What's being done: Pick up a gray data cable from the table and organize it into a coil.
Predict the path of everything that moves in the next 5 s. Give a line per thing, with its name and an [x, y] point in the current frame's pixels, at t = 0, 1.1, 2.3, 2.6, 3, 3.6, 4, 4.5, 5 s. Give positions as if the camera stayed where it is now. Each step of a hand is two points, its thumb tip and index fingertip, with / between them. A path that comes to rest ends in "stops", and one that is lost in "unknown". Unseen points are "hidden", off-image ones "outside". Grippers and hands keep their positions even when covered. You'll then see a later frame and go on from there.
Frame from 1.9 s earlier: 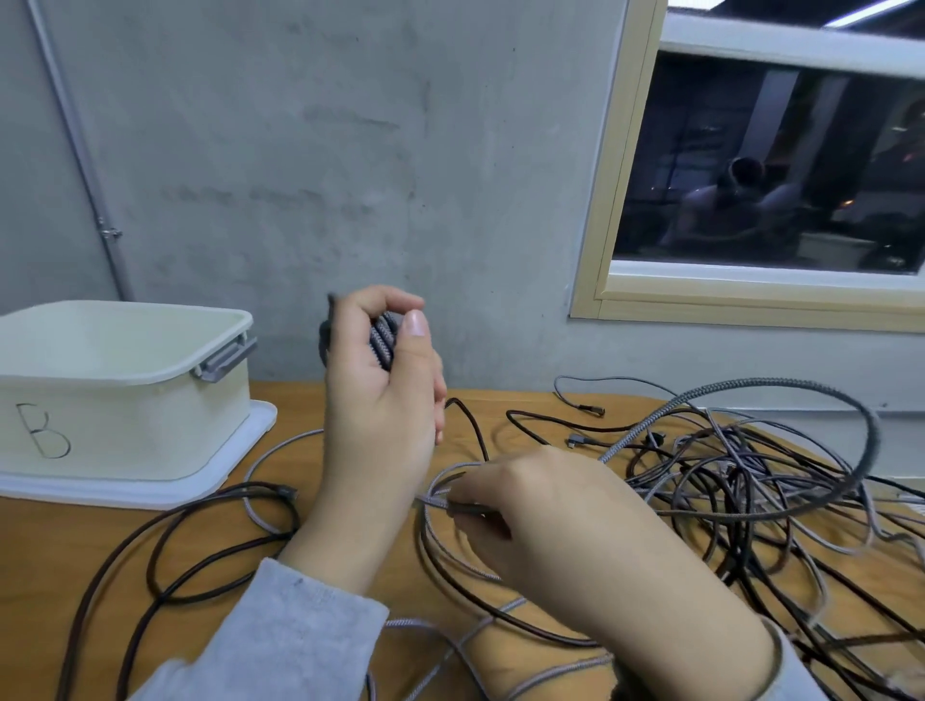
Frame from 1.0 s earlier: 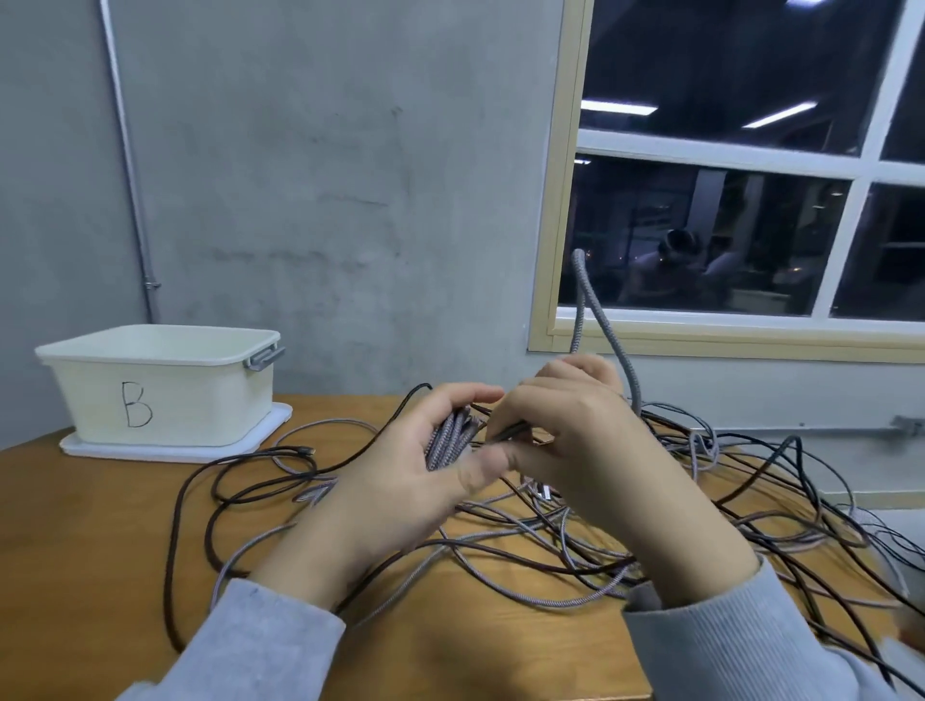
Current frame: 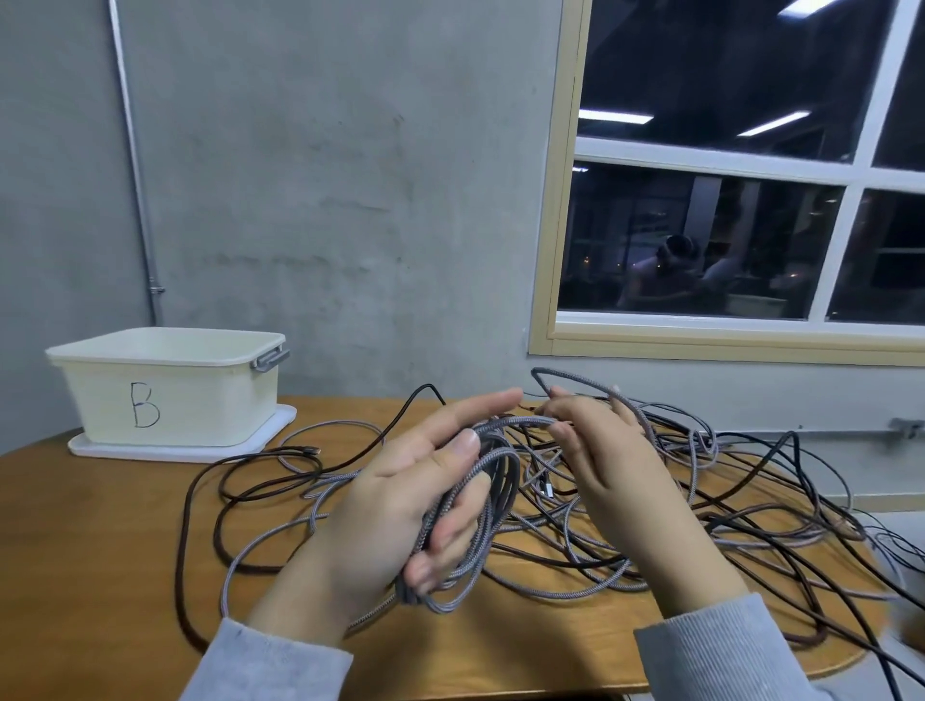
gray braided data cable: [484, 499] [462, 490] [447, 467] [459, 455] [475, 438] [401, 433] [370, 463] [395, 404] [346, 401]
left hand: [492, 443]/[534, 396] [442, 422]/[487, 389] [443, 398]/[489, 356] [428, 368]/[472, 317] [406, 335]/[451, 274] [314, 346]/[341, 334] [286, 346]/[310, 345] [440, 380]/[421, 363] [453, 418]/[452, 405]
right hand: [555, 422]/[532, 426] [583, 388]/[567, 380] [623, 357]/[601, 342] [607, 371]/[588, 334] [566, 388]/[558, 390] [462, 487]/[420, 443] [468, 487]/[448, 472] [458, 479]/[420, 471] [465, 526]/[427, 492]

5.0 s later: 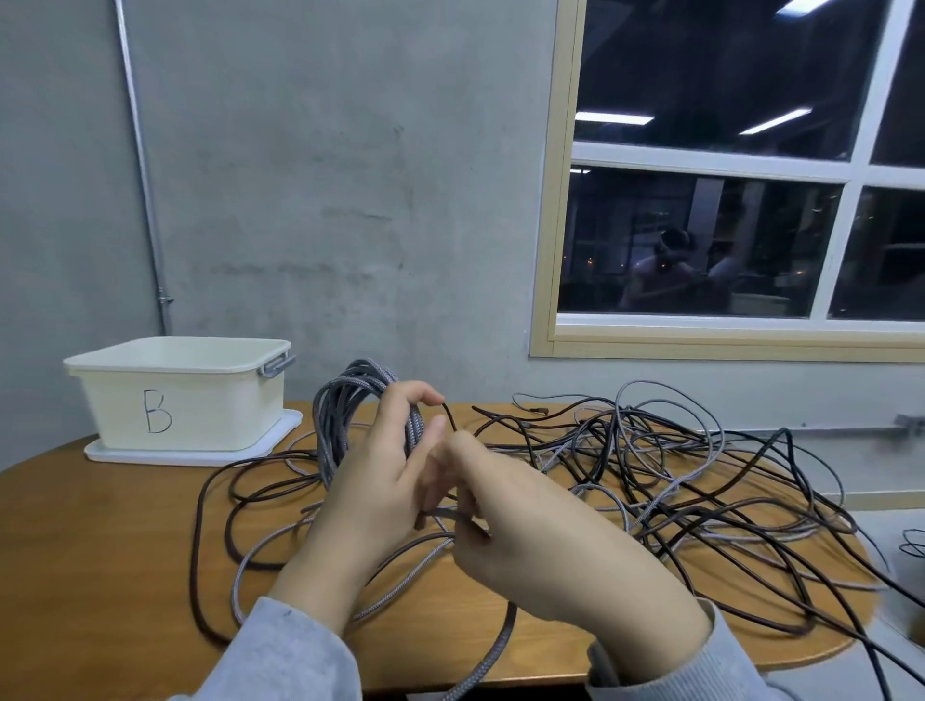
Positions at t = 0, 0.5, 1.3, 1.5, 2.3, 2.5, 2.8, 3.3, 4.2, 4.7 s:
gray braided data cable: [347, 405] [365, 392] [432, 277] [475, 265] [474, 391] [467, 410] [463, 437] [491, 493] [331, 402] [389, 411]
left hand: [447, 419]/[446, 407] [506, 482]/[471, 377] [499, 291]/[481, 238] [540, 288]/[533, 209] [515, 410]/[536, 332] [500, 433]/[520, 359] [504, 471]/[519, 372] [476, 442]/[501, 377] [367, 365]/[339, 353] [443, 397]/[426, 355]
right hand: [458, 519]/[423, 488] [469, 470]/[469, 457] [639, 259]/[654, 257] [636, 200]/[636, 157] [510, 361]/[480, 341] [495, 376]/[476, 366] [500, 388]/[509, 395] [495, 423]/[453, 381] [441, 511]/[423, 503] [441, 517]/[421, 500]

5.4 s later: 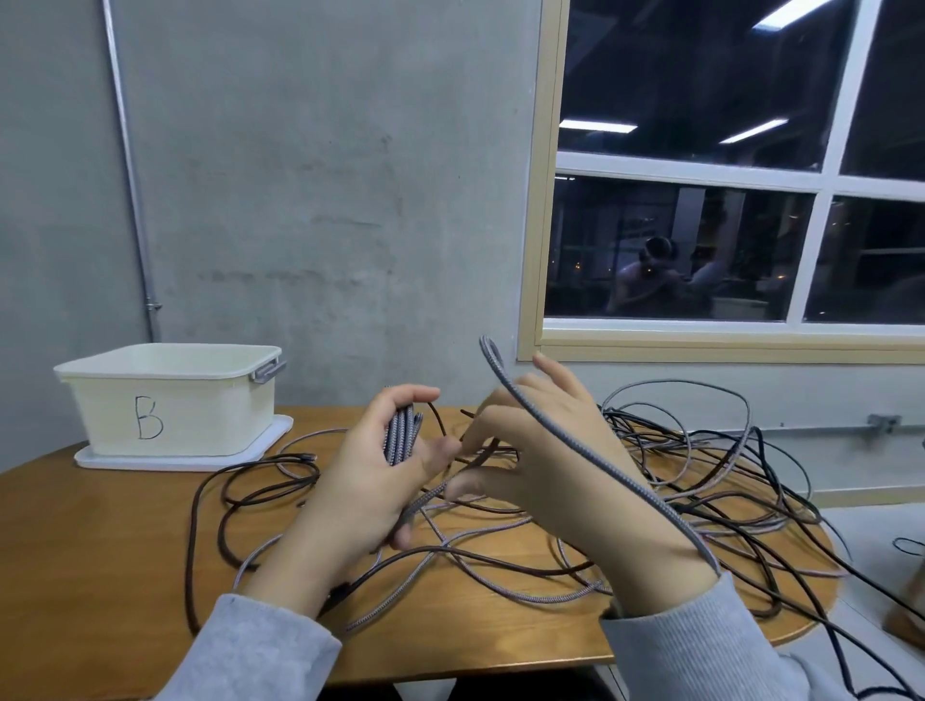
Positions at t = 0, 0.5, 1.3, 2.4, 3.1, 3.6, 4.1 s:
gray braided data cable: [400, 437] [421, 461] [419, 450] [449, 446] [441, 468] [444, 485] [466, 485]
left hand: [459, 439]/[446, 390] [499, 519]/[473, 409] [451, 450]/[457, 404] [439, 409]/[432, 354] [429, 427]/[434, 361] [463, 448]/[444, 377] [468, 451]/[475, 368]
right hand: [435, 484]/[467, 463] [469, 428]/[479, 334] [480, 447]/[455, 428] [503, 461]/[483, 438] [507, 388]/[499, 338] [474, 389]/[466, 381] [496, 412]/[466, 387]

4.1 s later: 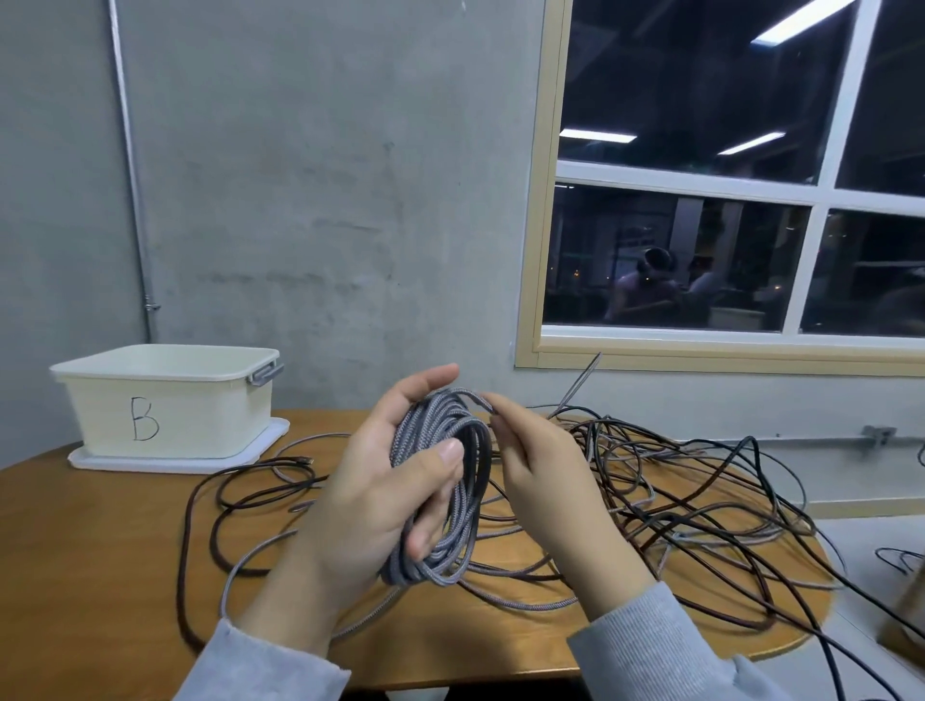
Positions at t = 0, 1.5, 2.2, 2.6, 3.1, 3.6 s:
gray braided data cable: [462, 491] [317, 405] [342, 421] [320, 419] [338, 425] [438, 485]
left hand: [464, 458]/[473, 375] [351, 373]/[324, 369] [383, 407]/[361, 381] [417, 439]/[424, 410] [375, 416]/[365, 377] [426, 438]/[423, 375]
right hand: [493, 419]/[464, 394] [423, 497]/[399, 447] [428, 515]/[417, 517] [460, 500]/[449, 510] [476, 481]/[472, 496] [503, 430]/[486, 413]

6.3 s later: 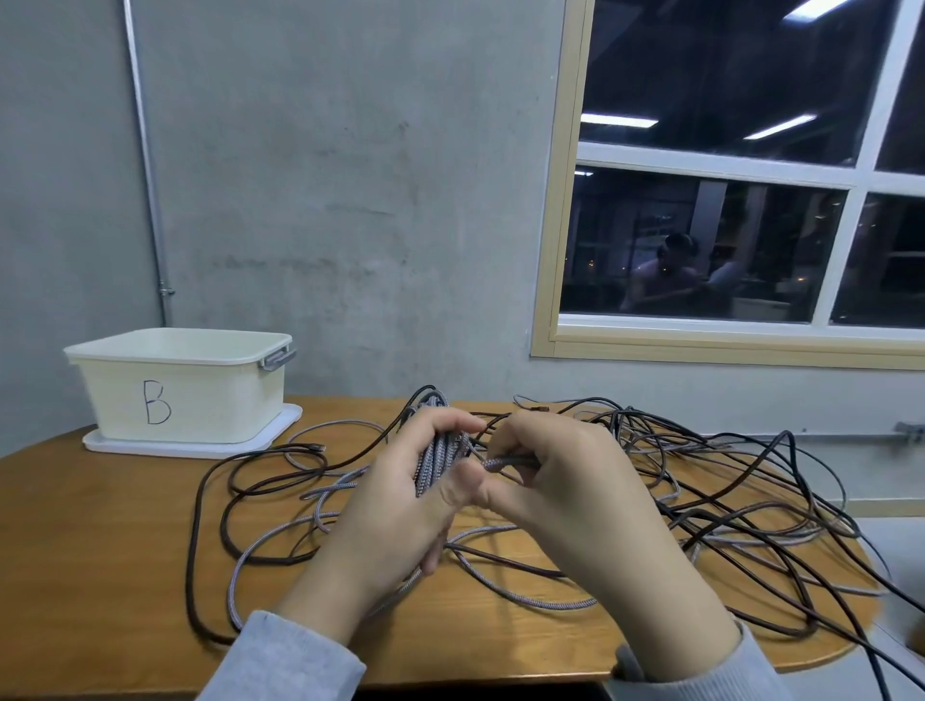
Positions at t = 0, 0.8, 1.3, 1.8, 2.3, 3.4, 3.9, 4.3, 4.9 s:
gray braided data cable: [438, 460] [497, 528] [504, 505] [419, 473] [389, 471] [435, 468] [430, 454] [465, 500] [469, 488]
left hand: [479, 482]/[489, 430] [451, 432]/[496, 399] [395, 392]/[434, 356] [294, 383]/[309, 391] [312, 378]/[324, 389] [510, 527]/[481, 441] [466, 458]/[477, 415] [477, 477]/[484, 396] [374, 396]/[395, 326]
right hand: [448, 479]/[474, 472] [507, 418]/[477, 407] [531, 424]/[531, 424] [468, 495]/[472, 511] [451, 526]/[492, 563] [462, 478]/[483, 466] [508, 436]/[499, 439] [486, 412]/[509, 417] [529, 415]/[524, 417]

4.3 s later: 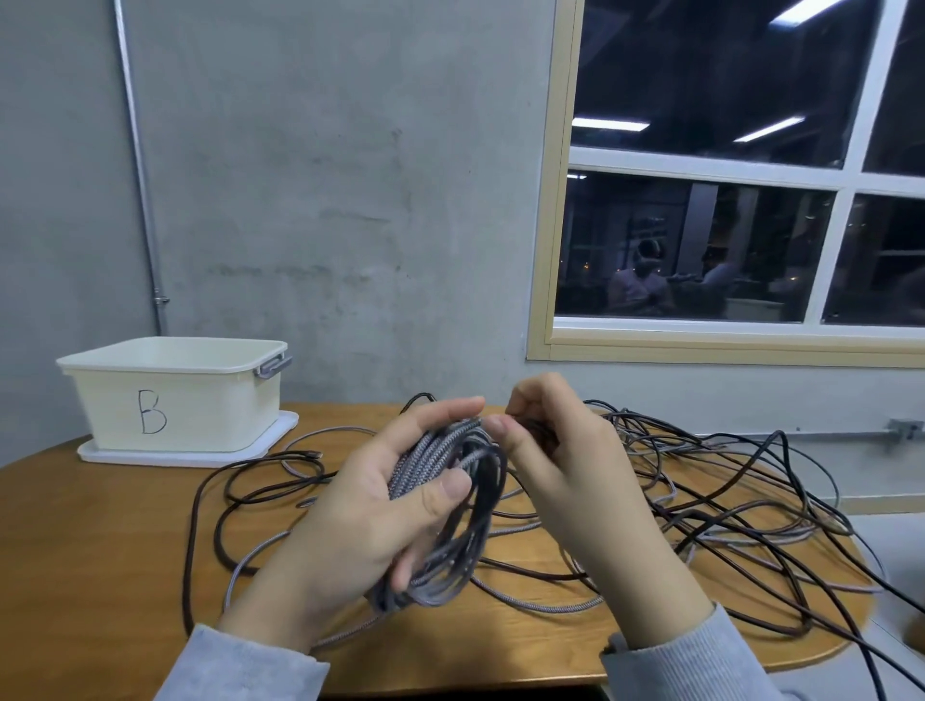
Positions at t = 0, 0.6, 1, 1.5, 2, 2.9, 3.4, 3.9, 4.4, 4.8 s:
gray braided data cable: [460, 506] [464, 494] [423, 470] [340, 471] [287, 462] [428, 465] [467, 486] [441, 466] [462, 528] [446, 582]
left hand: [471, 482]/[478, 402] [369, 404]/[389, 334] [322, 390]/[311, 343] [249, 393]/[241, 394] [199, 385]/[185, 396] [461, 473]/[471, 407] [371, 396]/[398, 347] [316, 395]/[319, 364] [383, 406]/[400, 343] [436, 507]/[436, 415]
right hand: [480, 417]/[503, 423] [523, 420]/[518, 422] [472, 461]/[444, 421] [430, 506]/[395, 473] [461, 496]/[466, 494] [464, 436]/[460, 425] [507, 423]/[475, 408] [478, 438]/[432, 461] [466, 455]/[483, 479] [479, 482]/[499, 504]

